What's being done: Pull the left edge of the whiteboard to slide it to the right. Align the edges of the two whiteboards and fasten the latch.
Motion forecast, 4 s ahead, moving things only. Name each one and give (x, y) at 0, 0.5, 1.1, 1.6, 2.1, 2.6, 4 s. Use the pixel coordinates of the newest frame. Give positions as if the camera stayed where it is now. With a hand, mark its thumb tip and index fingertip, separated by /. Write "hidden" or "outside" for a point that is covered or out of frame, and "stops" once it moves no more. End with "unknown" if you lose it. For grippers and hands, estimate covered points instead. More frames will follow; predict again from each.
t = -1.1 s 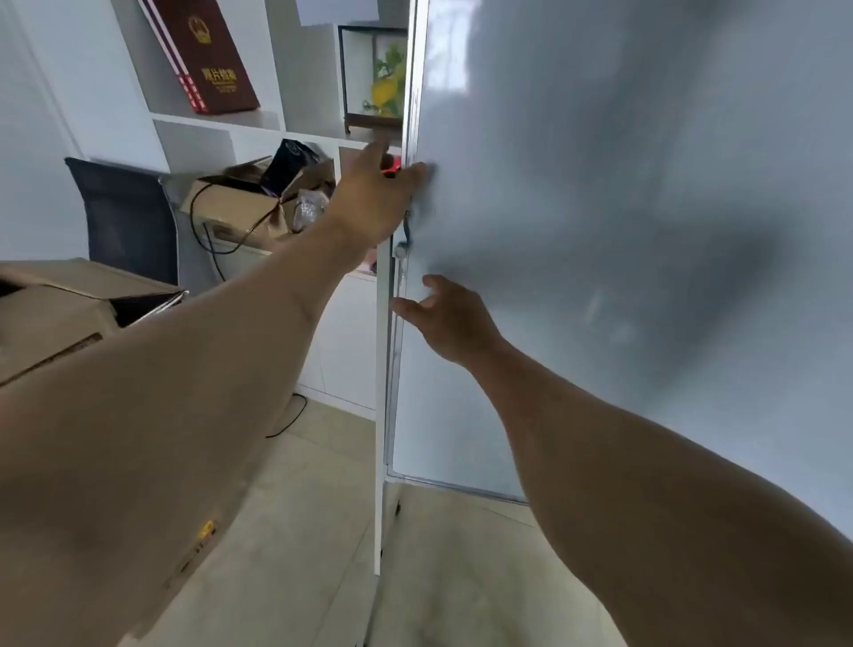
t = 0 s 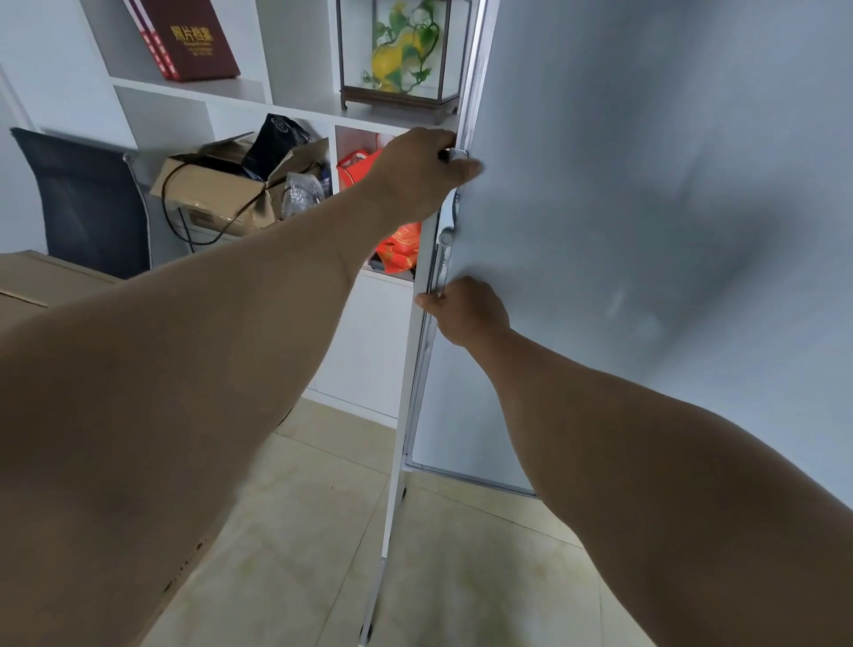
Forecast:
large whiteboard on wheeled stand: (653, 267) (633, 246) (630, 215) (668, 237) (668, 237) (668, 237) outside
left hand: (479, 156)/(448, 176) (482, 140)/(465, 154) (488, 126)/(471, 141) (505, 111)/(464, 91) outside outside outside
right hand: (420, 293)/(436, 312) (434, 262)/(440, 273) (444, 238)/(450, 251) (476, 233)/(484, 252) outside outside outside

